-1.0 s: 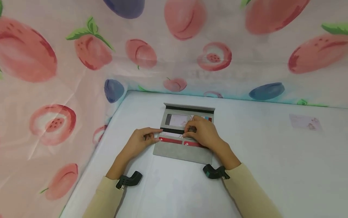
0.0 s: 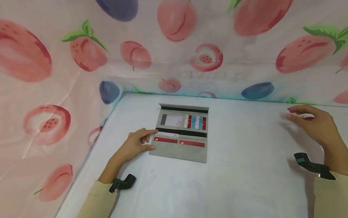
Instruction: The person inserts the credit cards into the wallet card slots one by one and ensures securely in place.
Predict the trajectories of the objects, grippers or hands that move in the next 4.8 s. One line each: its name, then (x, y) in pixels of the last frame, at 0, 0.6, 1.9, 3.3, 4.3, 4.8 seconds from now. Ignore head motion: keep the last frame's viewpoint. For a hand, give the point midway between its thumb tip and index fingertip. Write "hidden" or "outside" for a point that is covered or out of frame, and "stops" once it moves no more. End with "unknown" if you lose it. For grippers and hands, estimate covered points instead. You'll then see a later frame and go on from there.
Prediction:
pale pink patterned credit card: (295, 119) (294, 118) (301, 117) (261, 116) (220, 116) (204, 120)
right hand: (288, 112) (302, 116) (304, 117) (268, 114) (228, 117) (212, 120)

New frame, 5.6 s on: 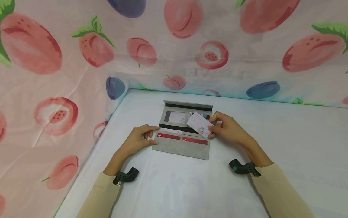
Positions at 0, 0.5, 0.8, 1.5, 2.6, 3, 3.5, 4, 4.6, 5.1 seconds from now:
pale pink patterned credit card: (201, 125) (199, 127) (197, 129) (196, 131) (196, 132) (196, 131) (195, 133) stops
right hand: (210, 126) (207, 128) (205, 128) (203, 129) (202, 130) (203, 130) (202, 132) (203, 132) (201, 134) (198, 133)

